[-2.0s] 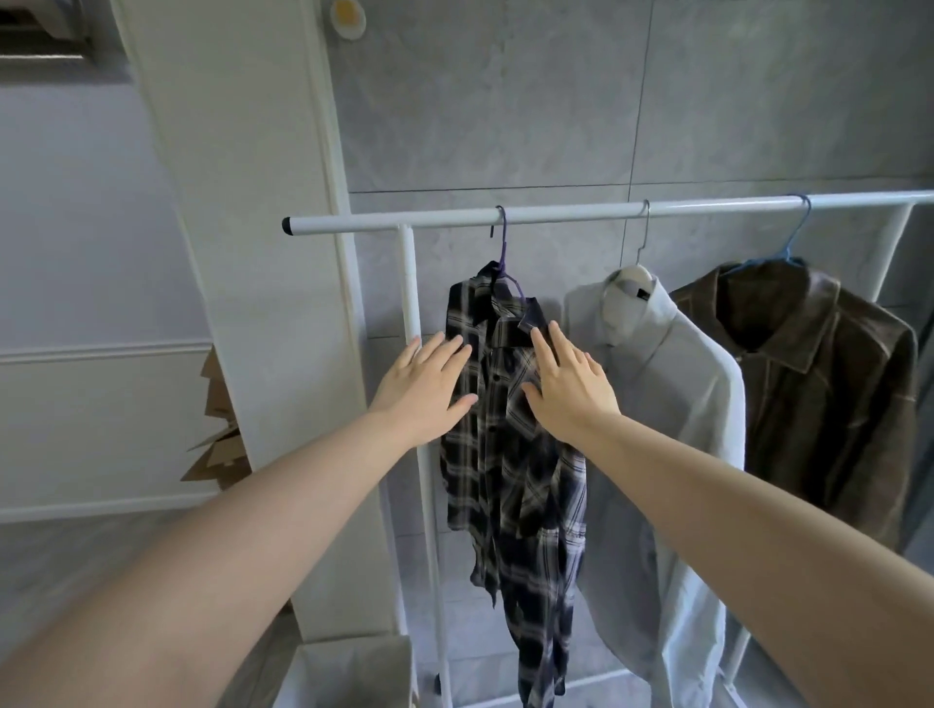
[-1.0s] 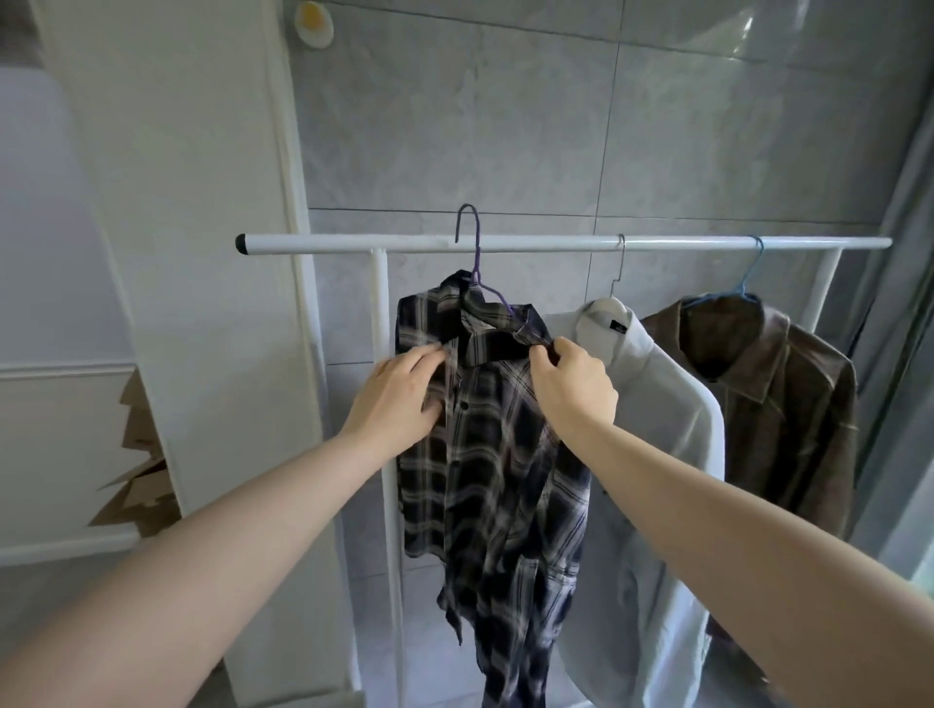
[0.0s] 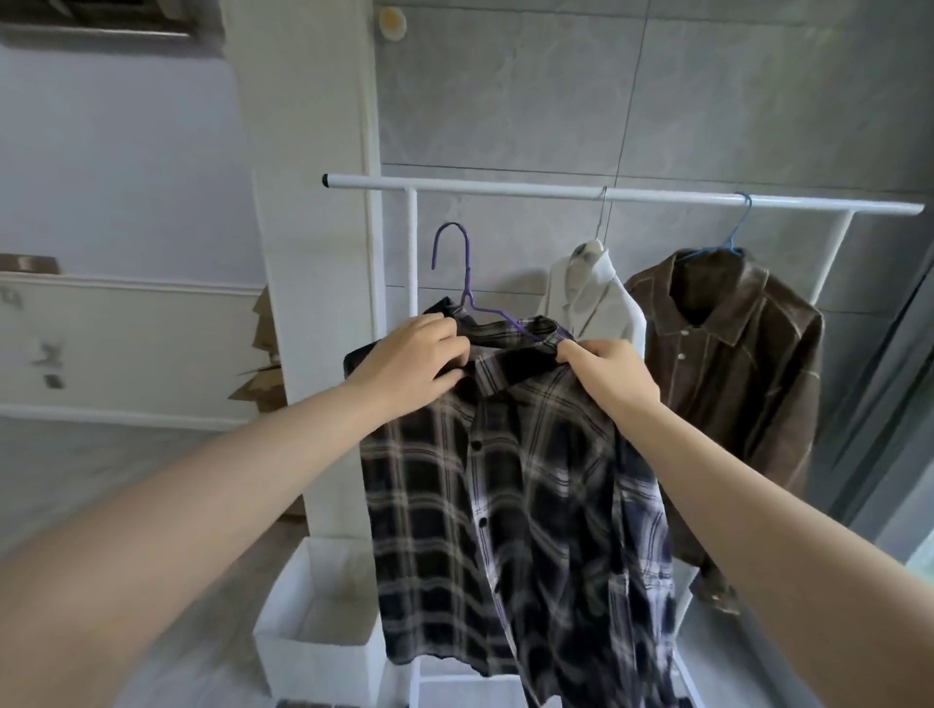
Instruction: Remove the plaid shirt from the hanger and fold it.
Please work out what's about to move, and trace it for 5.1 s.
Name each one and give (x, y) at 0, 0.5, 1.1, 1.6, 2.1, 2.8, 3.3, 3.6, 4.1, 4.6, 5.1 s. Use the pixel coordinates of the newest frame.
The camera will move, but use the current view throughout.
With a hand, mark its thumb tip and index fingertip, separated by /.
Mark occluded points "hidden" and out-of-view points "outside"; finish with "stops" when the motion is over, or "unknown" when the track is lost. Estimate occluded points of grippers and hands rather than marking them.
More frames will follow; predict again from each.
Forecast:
black and white plaid shirt: (514, 511) (414, 510) (385, 497) (366, 500) (338, 485) (323, 509) (310, 523) (319, 525) (202, 540) (208, 537) (209, 512)
purple wire hanger: (474, 312) (412, 299) (374, 291) (357, 288) (345, 271) (357, 296) (359, 321) (357, 336) (368, 356) (363, 403) (438, 331)
left hand: (460, 371)/(452, 365) (417, 367)/(404, 357) (373, 340)/(375, 328) (347, 321)/(336, 325) (296, 293)/(270, 241) (268, 270)/(225, 292) (258, 275)/(249, 285) (256, 278)/(242, 301) (265, 275)/(247, 310) (191, 299)/(183, 337) (200, 291)/(200, 325)
right hand: (560, 346)/(578, 372) (503, 335)/(521, 367) (469, 326)/(469, 352) (458, 326)/(465, 351) (410, 310)/(443, 350) (506, 366)/(495, 370) (501, 396)/(484, 400) (482, 421)/(471, 421) (460, 377)/(451, 422) (471, 402)/(477, 437) (490, 373)/(469, 374)

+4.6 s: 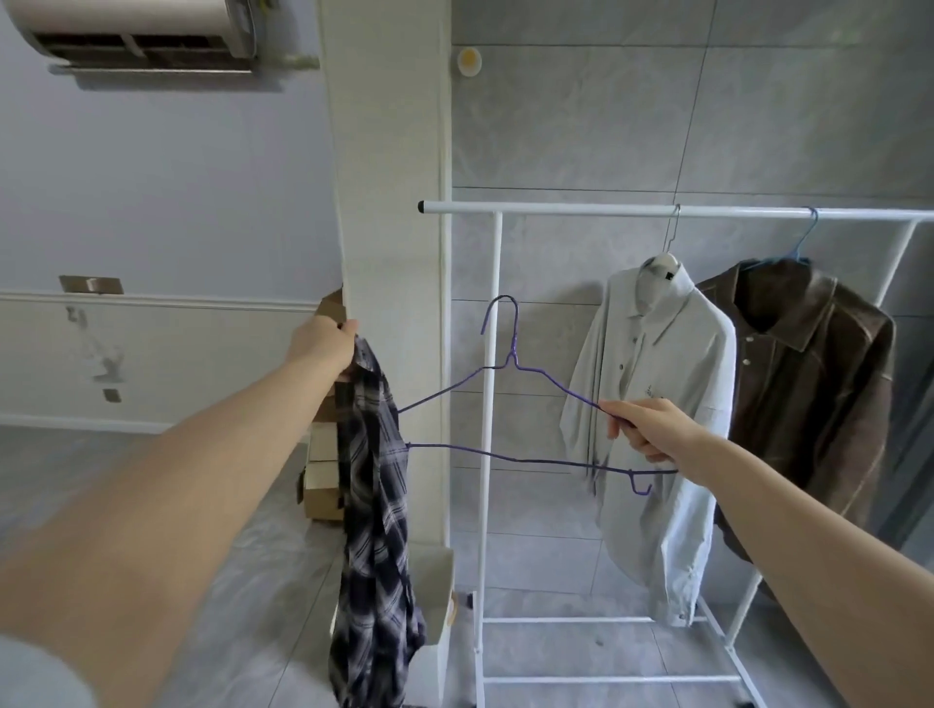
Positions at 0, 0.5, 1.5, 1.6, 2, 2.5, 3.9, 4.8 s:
black and white plaid shirt: (374, 526) (372, 504) (461, 468) (469, 466) (477, 443) (430, 450) outside outside
purple wire hanger: (511, 406) (566, 342) (563, 250) (561, 255) (553, 273) (555, 276) hidden hidden
left hand: (350, 318)/(342, 352) (355, 311)/(353, 341) (444, 339)/(447, 350) (447, 338)/(450, 348) (443, 322)/(446, 333) (420, 308)/(415, 316) unknown
right hand: (603, 404)/(611, 435) (611, 379)/(591, 380) (572, 269)/(566, 271) (565, 274)/(563, 278) (576, 294)/(566, 301) (438, 348)/(424, 321) outside outside

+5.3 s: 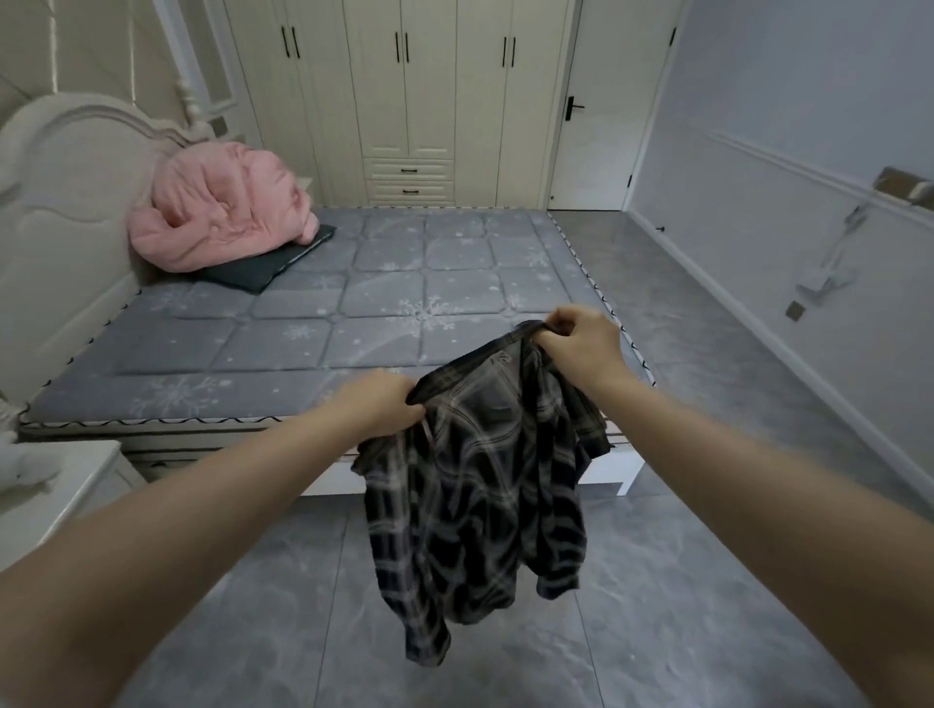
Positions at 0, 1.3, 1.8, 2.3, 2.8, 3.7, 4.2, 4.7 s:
black and white plaid shirt: (476, 482) (453, 291) (412, 279) (394, 275) (391, 264) (370, 211) (369, 217) (374, 227)
left hand: (424, 403)/(400, 416) (390, 228)/(388, 229) (370, 233)/(376, 228) (347, 228)/(356, 218) (356, 216)/(361, 206) (340, 122)/(336, 120) (343, 134)/(336, 134) (355, 152)/(343, 153)
right hand: (537, 335)/(543, 339) (504, 245)/(502, 243) (445, 221)/(441, 218) (442, 224)/(437, 225) (438, 210)/(431, 218) (425, 150)/(431, 136) (424, 149)/(434, 139) (433, 171)/(437, 161)

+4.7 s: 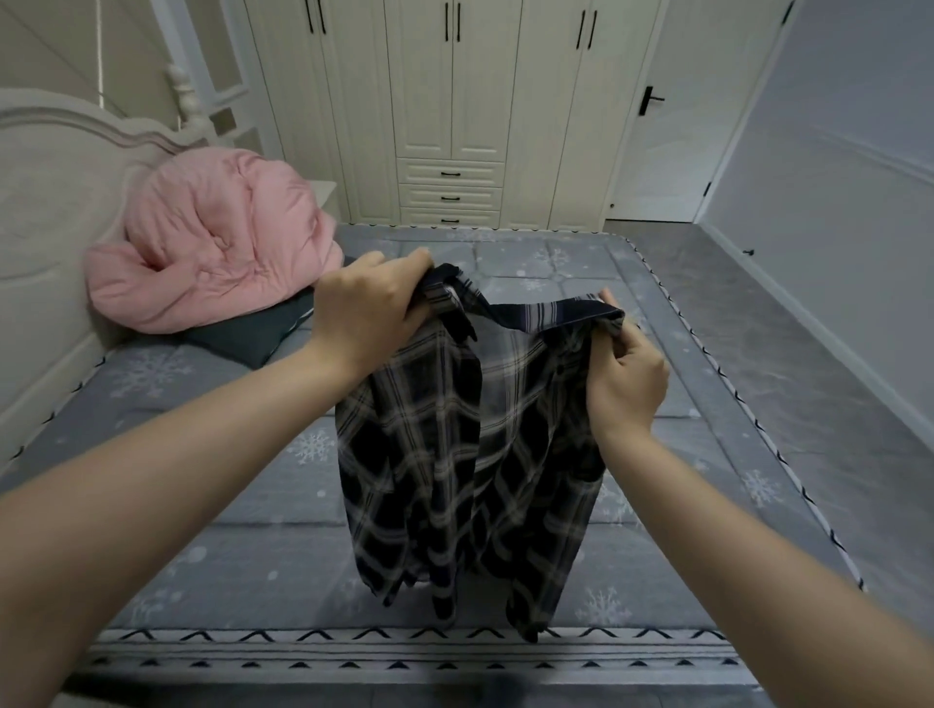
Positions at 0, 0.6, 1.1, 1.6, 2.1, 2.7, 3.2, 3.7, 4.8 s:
black and white plaid shirt: (470, 445) (474, 407) (470, 471) (475, 507) (477, 454) (467, 458) (468, 470) (469, 474) (459, 473)
left hand: (436, 279)/(407, 278) (431, 281)/(402, 279) (423, 276)/(391, 276) (444, 352)/(427, 335) (435, 355)/(428, 351) (430, 361)/(425, 355) (463, 424)/(456, 413) (481, 414)/(480, 417) (451, 482)/(451, 476)
right hand: (603, 318)/(609, 292) (589, 304)/(592, 286) (650, 328)/(644, 290) (582, 357)/(574, 356) (528, 364)/(521, 376) (492, 365)/(490, 370) (491, 462)/(512, 447) (473, 459)/(477, 448) (440, 581)/(442, 579)

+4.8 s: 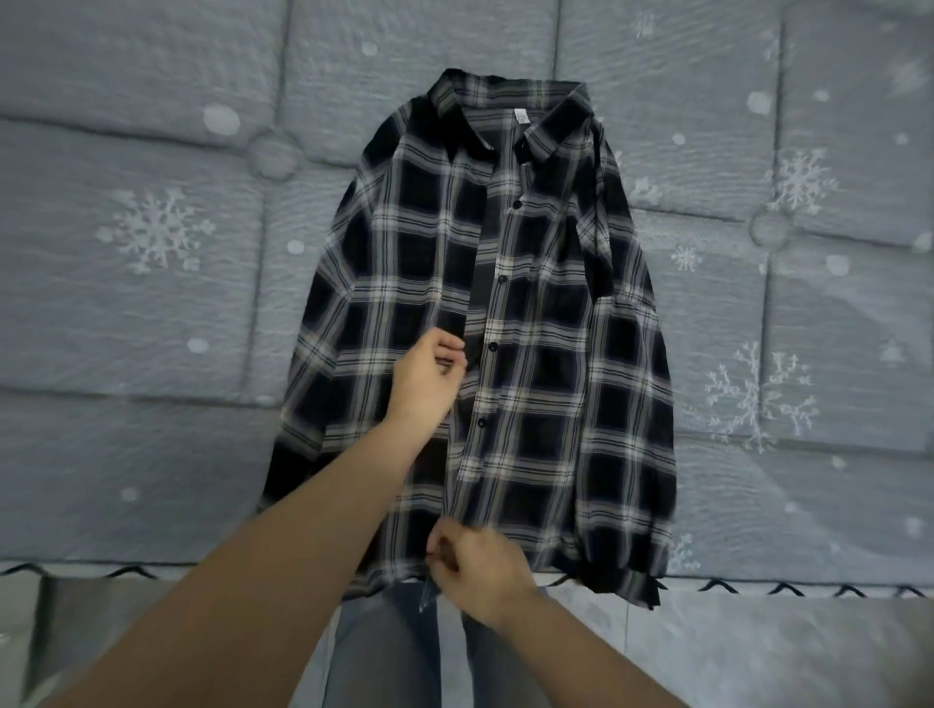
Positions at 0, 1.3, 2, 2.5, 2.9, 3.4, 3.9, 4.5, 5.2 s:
black and white plaid shirt: (479, 343) (439, 355) (310, 328) (294, 357) (242, 364) (307, 319) (315, 349) (463, 340) (488, 323)
left hand: (461, 361)/(461, 348) (111, 395)/(96, 396) outside outside outside outside (202, 308)/(162, 225) (490, 425)/(507, 375) (619, 399)/(615, 384)
right hand: (430, 557)/(433, 543) (230, 406)/(245, 348) (73, 313)/(62, 241) (17, 271)/(15, 230) outside (32, 290)/(10, 268) (69, 227)/(144, 254) (528, 375)/(547, 364) (649, 425)/(654, 427)

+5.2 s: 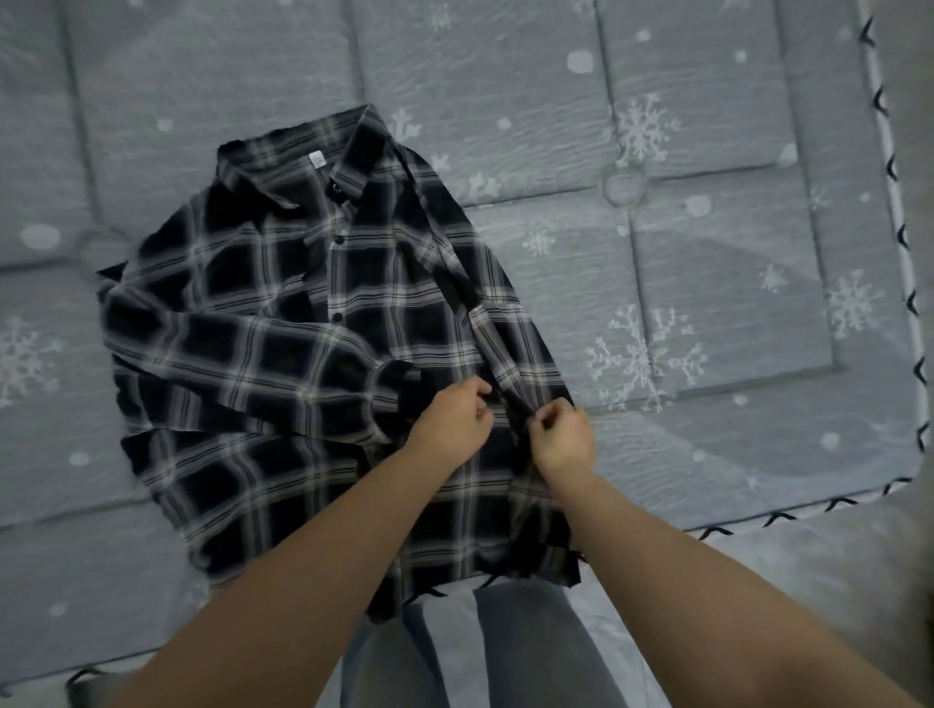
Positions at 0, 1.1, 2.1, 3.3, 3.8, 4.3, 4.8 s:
black and white plaid shirt: (347, 365) (426, 299) (444, 313) (339, 387) (336, 385) (357, 361) (351, 356)
left hand: (489, 406)/(489, 389) (622, 237)/(617, 229) (705, 321)/(709, 314) (331, 382)/(346, 359) (263, 312)/(282, 307) (244, 206)/(258, 171) (209, 154)/(192, 101)
right hand: (534, 418)/(537, 420) (666, 361)/(674, 364) (820, 272)/(827, 275) (320, 469)/(318, 413) (374, 328)/(364, 322) (391, 184)/(371, 161) (371, 153)/(363, 98)

